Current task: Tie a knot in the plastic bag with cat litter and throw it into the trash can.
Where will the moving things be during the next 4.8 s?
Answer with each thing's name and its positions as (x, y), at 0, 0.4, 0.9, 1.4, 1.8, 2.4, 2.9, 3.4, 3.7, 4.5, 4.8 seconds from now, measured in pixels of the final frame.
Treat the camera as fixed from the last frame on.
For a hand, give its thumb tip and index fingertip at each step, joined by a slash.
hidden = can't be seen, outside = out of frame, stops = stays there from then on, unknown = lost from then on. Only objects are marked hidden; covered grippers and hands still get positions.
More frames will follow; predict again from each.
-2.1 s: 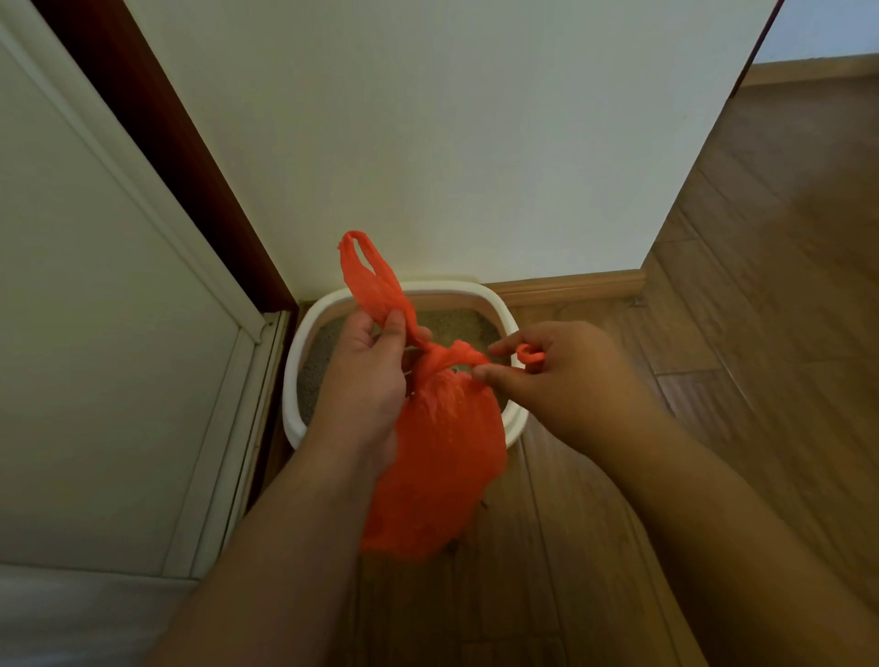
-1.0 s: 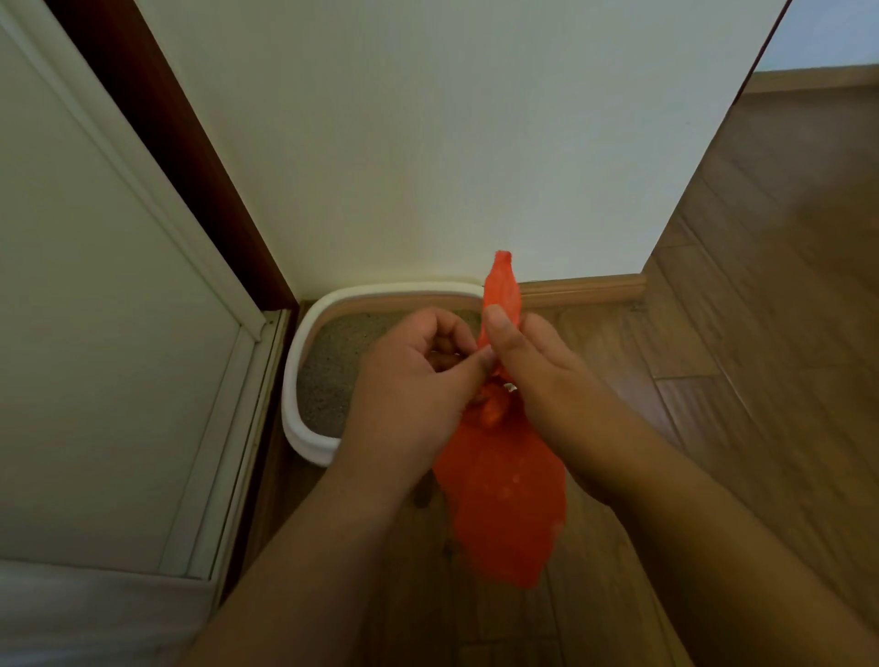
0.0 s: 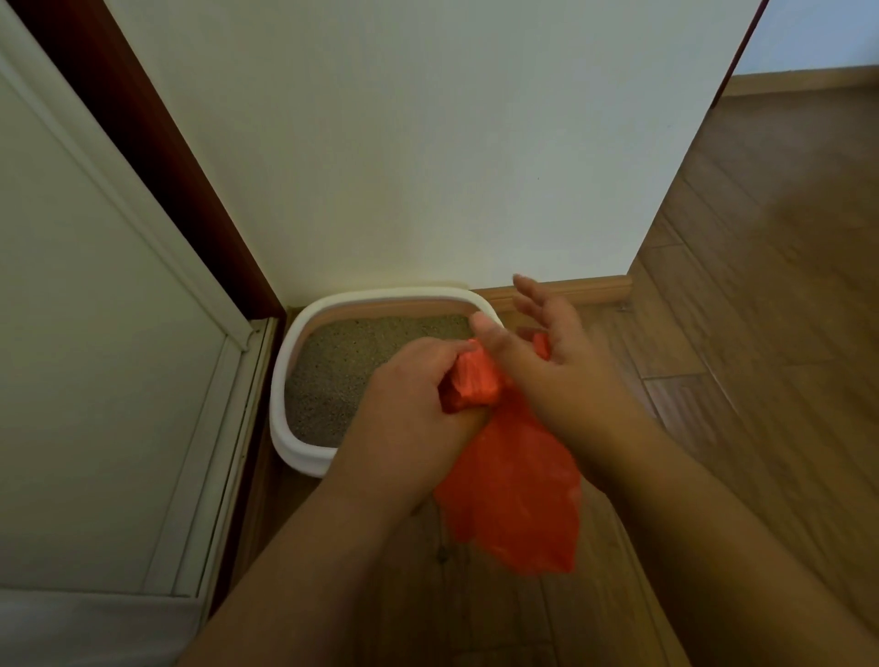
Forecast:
red plastic bag: (511, 465) (498, 454) (507, 482) (518, 432) (513, 461) (512, 447) (502, 461) (463, 443) (444, 419) hidden hidden
left hand: (494, 392)/(496, 359) (509, 391)/(463, 323) (474, 387)/(485, 365) (565, 458)/(490, 313) (484, 376)/(479, 364) (514, 379)/(471, 299) (494, 382)/(479, 328) (451, 396)/(442, 332) (414, 349)/(423, 337) outside unknown
right hand: (475, 319)/(504, 271) (467, 336)/(463, 322) (471, 340)/(452, 338) (494, 325)/(480, 317) (495, 338)/(458, 314) (499, 314)/(478, 297) (464, 344)/(472, 315) (439, 341)/(441, 307) (383, 369)/(406, 312) unknown

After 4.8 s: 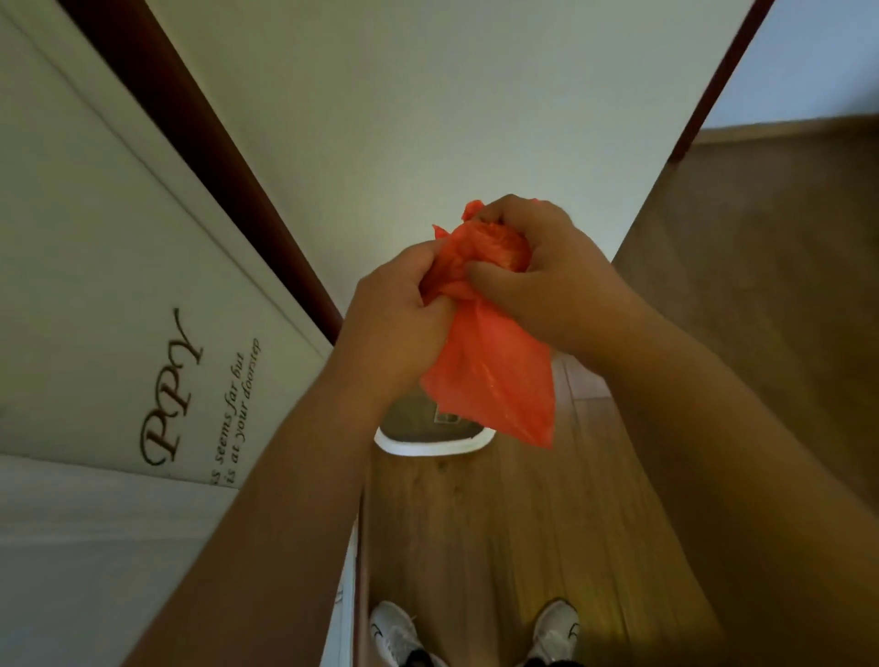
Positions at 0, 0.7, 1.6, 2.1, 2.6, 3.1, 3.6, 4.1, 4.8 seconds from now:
left hand: (453, 280)/(457, 239) outside unknown

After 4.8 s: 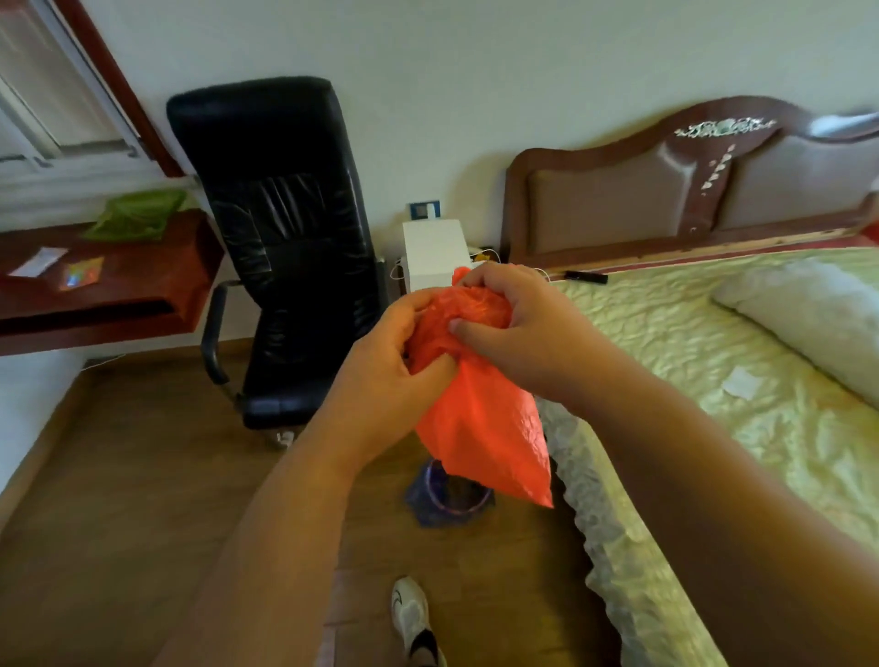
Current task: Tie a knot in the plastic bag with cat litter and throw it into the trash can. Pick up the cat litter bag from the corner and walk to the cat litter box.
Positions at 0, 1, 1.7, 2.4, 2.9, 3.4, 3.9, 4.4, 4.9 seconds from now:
red plastic bag: (481, 399) (436, 262) (449, 351) (458, 443) (459, 449) (457, 460) (460, 459) (460, 459) hidden
left hand: (458, 352)/(451, 288) (429, 249)/(427, 223) (446, 340)/(445, 325) (453, 442)/(453, 436) (453, 453)/(450, 452) (458, 475)/(460, 476) (447, 416)/(441, 416) (453, 242)/(443, 236) (483, 46)/(463, 39)
right hand: (448, 321)/(446, 288) (431, 237)/(433, 215) (450, 337)/(445, 325) (457, 432)/(459, 423) (465, 442)/(465, 432) (464, 468)/(465, 466) (459, 410)/(464, 405) (456, 232)/(466, 231) (502, 56)/(511, 47)

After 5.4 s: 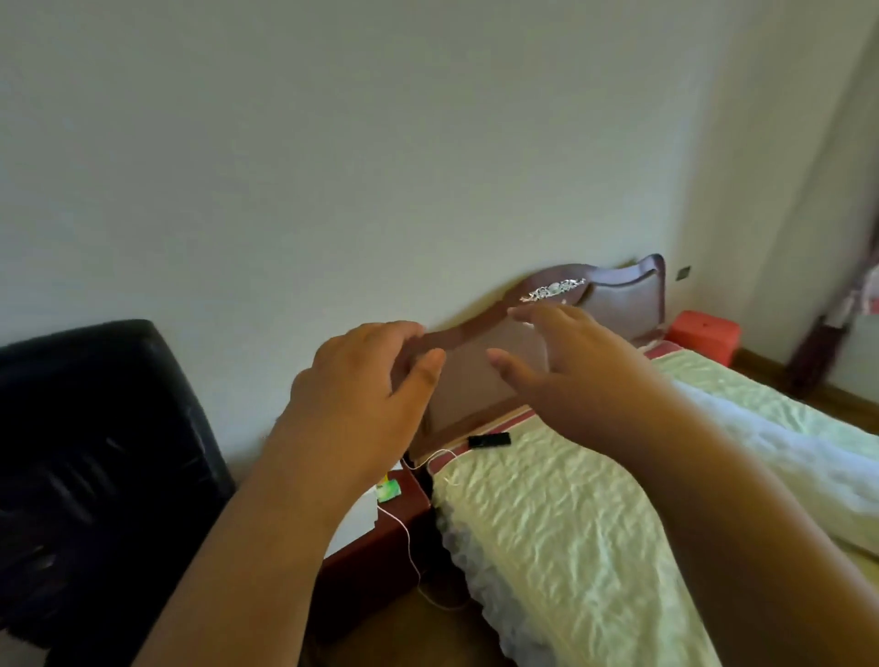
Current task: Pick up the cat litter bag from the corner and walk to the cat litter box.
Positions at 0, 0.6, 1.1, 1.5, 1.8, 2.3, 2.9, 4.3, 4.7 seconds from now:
left hand: (437, 345)/(424, 318) outside unknown
right hand: (487, 347)/(507, 306) outside unknown

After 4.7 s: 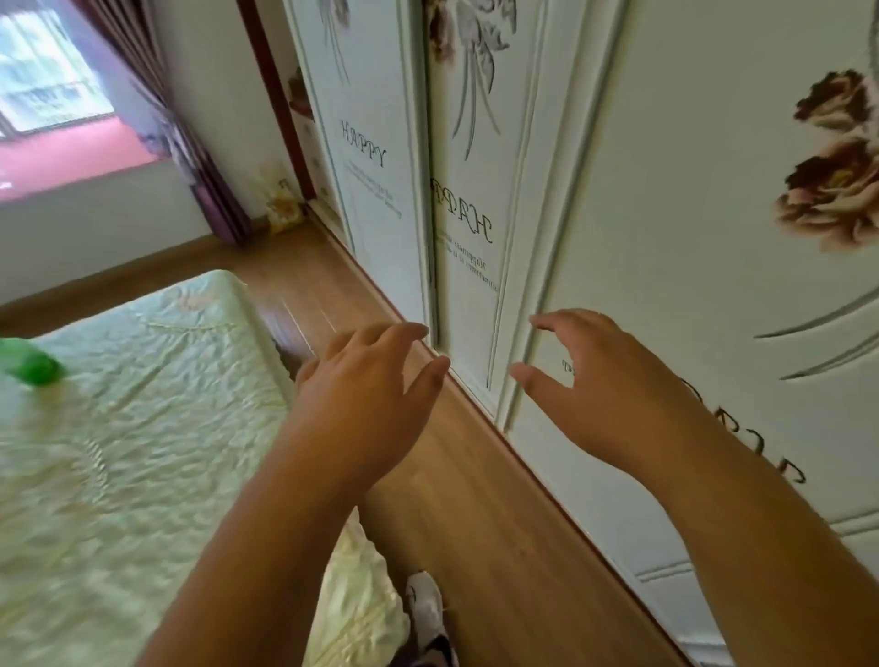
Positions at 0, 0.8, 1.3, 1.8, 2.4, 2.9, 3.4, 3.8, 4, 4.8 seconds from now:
left hand: (449, 352)/(430, 319) (331, 123)/(318, 114) (281, 44)/(259, 41) (254, 64)/(237, 68) (198, 38)/(191, 41) (191, 39)/(182, 42) (183, 29)/(176, 33) (158, 15)/(154, 20) (152, 10)/(150, 13) (168, 7)/(164, 10)
right hand: (513, 357)/(530, 306) (364, 129)/(376, 104) (307, 49)/(305, 29) (281, 68)/(278, 56) (234, 56)/(238, 44) (224, 48)/(224, 40) (213, 40)/(212, 35) (187, 26)/(190, 21) (182, 23)/(186, 18) (186, 8)/(189, 5)

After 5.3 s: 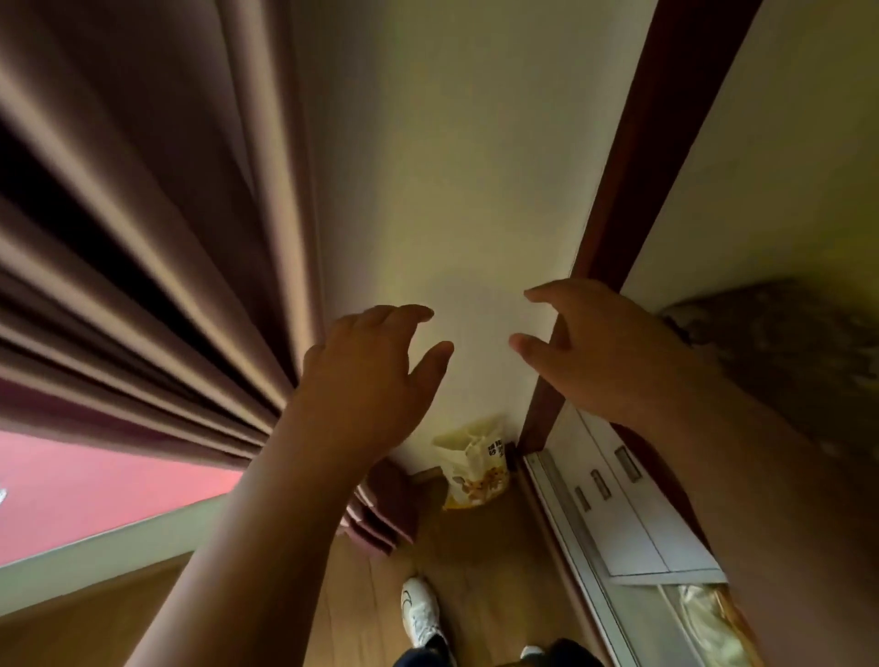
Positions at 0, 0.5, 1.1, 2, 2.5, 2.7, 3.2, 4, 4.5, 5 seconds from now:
white and yellow cat litter bag: (472, 465) (472, 465) (472, 465) (473, 471) (482, 488) (488, 485) (489, 411) (530, 391) (689, 514) outside
left hand: (452, 340)/(432, 306) (440, 319)/(426, 301) (444, 423)/(436, 409) (449, 474)/(444, 450) (452, 480)/(452, 453) (462, 470)/(452, 442) (443, 358)/(448, 350) (449, 239)/(469, 239) (841, 359)/(872, 375) outside
right hand: (510, 331)/(524, 282) (488, 321)/(499, 290) (482, 416)/(481, 386) (481, 464)/(484, 463) (487, 469)/(487, 459) (488, 453)/(486, 447) (507, 338)/(499, 338) (555, 243)/(561, 262) outside outside

